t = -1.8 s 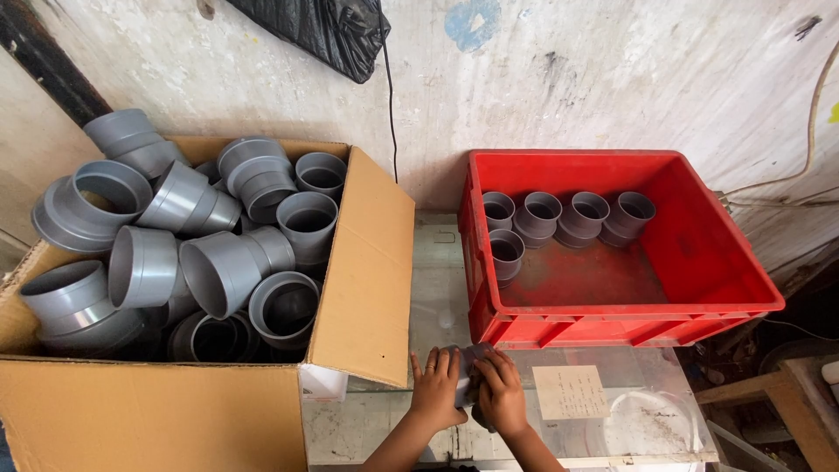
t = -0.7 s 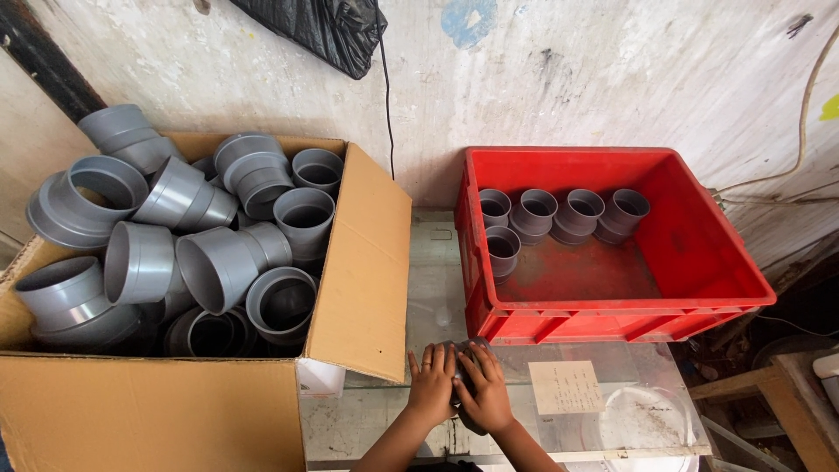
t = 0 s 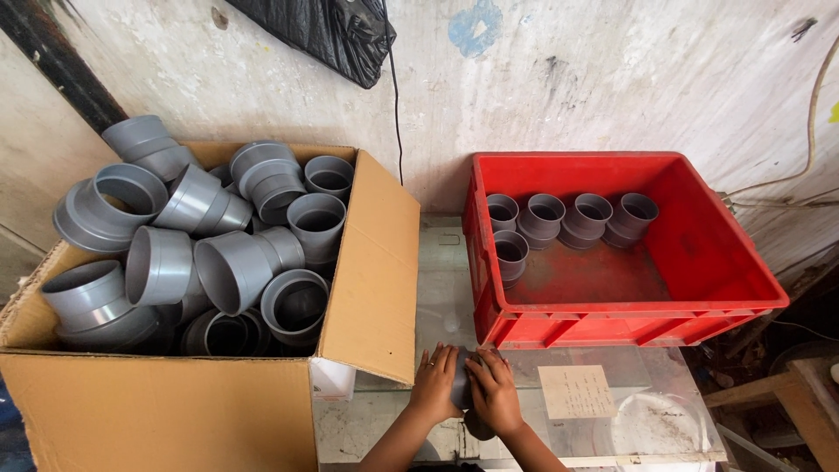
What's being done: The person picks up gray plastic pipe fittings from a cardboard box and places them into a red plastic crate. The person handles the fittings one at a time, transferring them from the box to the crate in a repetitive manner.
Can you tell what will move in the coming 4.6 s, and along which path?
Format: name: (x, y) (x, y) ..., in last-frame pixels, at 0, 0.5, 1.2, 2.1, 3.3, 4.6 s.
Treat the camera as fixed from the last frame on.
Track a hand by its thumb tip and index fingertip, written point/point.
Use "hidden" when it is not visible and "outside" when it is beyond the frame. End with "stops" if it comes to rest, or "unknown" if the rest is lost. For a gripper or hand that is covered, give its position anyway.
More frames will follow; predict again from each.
gray plastic pipe reducer fitting: (468, 375) (471, 373) (473, 370) (471, 374) (476, 374) (461, 401)
left hand: (463, 417)/(457, 349) (465, 410)/(451, 348) (464, 412)/(446, 339) (465, 414)/(459, 356) (463, 412)/(450, 360) (471, 445)/(423, 384)
right hand: (473, 376)/(466, 360) (459, 380)/(452, 362) (461, 395)/(450, 381) (484, 377)/(477, 362) (476, 420)/(462, 401) (470, 412)/(491, 372)

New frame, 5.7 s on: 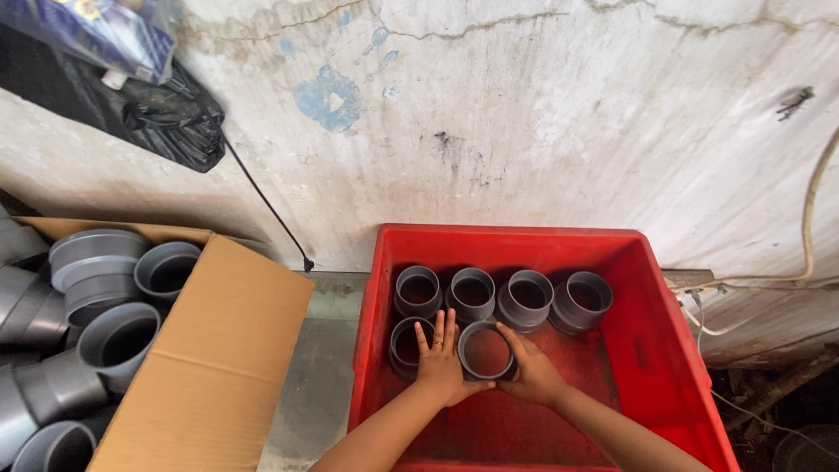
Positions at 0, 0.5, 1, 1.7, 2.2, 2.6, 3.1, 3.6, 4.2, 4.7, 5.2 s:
left hand: (497, 387)/(458, 322) (481, 380)/(449, 321) (481, 377)/(462, 309) (485, 370)/(467, 315) (489, 375)/(468, 315) (454, 381)/(452, 310) (149, 404)/(89, 328) outside outside outside outside
right hand: (495, 385)/(498, 324) (478, 383)/(491, 325) (476, 386)/(492, 325) (477, 376)/(491, 324) (479, 367)/(487, 318) (458, 334)/(461, 287) (202, 377)/(193, 315) outside outside outside (60, 468)/outside

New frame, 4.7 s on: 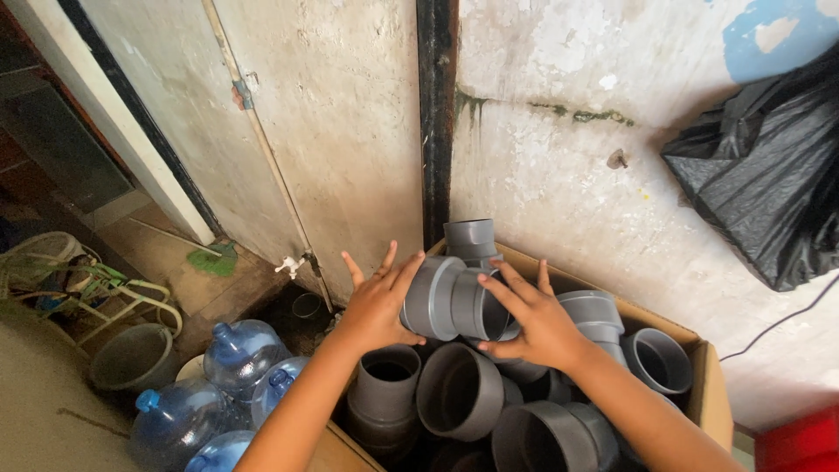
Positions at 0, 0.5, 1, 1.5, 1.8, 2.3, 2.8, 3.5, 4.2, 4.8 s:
gray plastic pipe reducer fitting: (454, 300) outside outside outside outside outside outside outside outside outside
left hand: (421, 348)/(419, 253) outside outside outside outside outside outside outside outside outside
right hand: (482, 349)/(481, 277) outside outside outside outside outside outside outside outside outside

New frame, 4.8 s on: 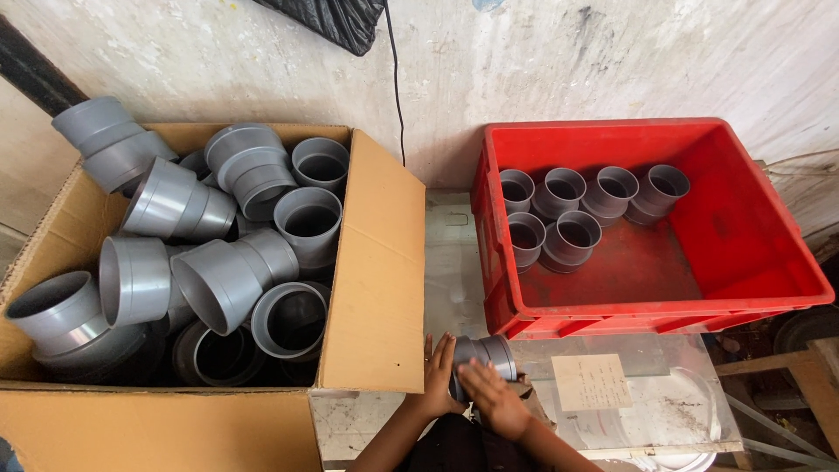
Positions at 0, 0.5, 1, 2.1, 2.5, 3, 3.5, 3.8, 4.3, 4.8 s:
left hand: (468, 409)/(453, 338) (469, 387)/(453, 336) (465, 390)/(455, 339) (464, 408)/(460, 344) (464, 407)/(452, 343) (471, 407)/(445, 345) (465, 394)/(449, 343) (459, 382)/(448, 345) (456, 366)/(460, 338) (475, 391)/(455, 336)
right hand: (480, 392)/(458, 377) (475, 409)/(456, 395) (474, 400)/(452, 370) (476, 414)/(484, 376) (464, 392)/(473, 348) (474, 399)/(480, 359) (519, 384)/(504, 361) (490, 388)/(499, 351) (483, 384)/(504, 341) (480, 385)/(495, 340)

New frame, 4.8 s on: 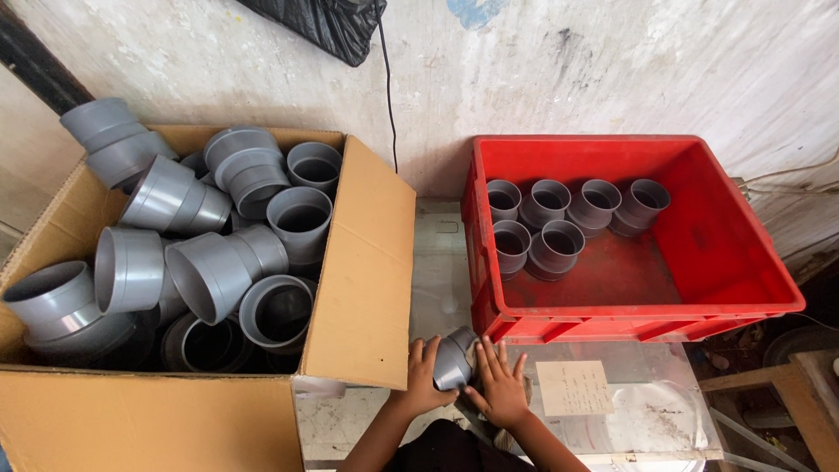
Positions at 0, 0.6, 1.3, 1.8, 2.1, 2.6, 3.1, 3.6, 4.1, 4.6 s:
left hand: (457, 393)/(439, 339) (442, 365)/(450, 347) (453, 395)/(429, 335) (453, 386)/(442, 341) (448, 373)/(444, 342) (453, 399)/(446, 341) (459, 403)/(443, 346) (456, 398)/(441, 350) (451, 383)/(434, 341) (444, 366)/(436, 340)
right hand: (462, 387)/(478, 343) (450, 395)/(464, 351) (447, 421)/(456, 376) (458, 418)/(466, 375) (457, 393)/(470, 349) (465, 389)/(476, 347) (467, 397)/(478, 355) (472, 412)/(475, 369) (467, 425)/(468, 384) (455, 416)/(457, 381)

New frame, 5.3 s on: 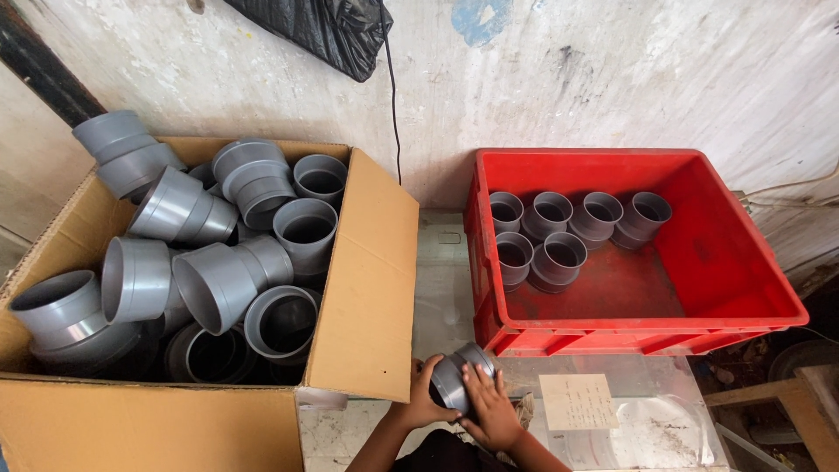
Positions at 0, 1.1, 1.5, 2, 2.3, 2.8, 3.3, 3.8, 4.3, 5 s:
left hand: (460, 418)/(443, 357) (446, 388)/(443, 356) (437, 370)/(444, 356) (464, 412)/(449, 356) (448, 384)/(437, 356) (467, 408)/(443, 350) (459, 407)/(438, 351) (452, 382)/(438, 348) (441, 364)/(442, 350) (450, 400)/(436, 353)
right hand: (457, 420)/(464, 373) (465, 432)/(470, 388) (456, 439)/(461, 393) (466, 405)/(480, 354) (464, 442)/(467, 392) (462, 438)/(472, 389) (458, 440)/(467, 392) (457, 437)/(467, 387) (455, 436)/(462, 389) (464, 420)/(474, 375)

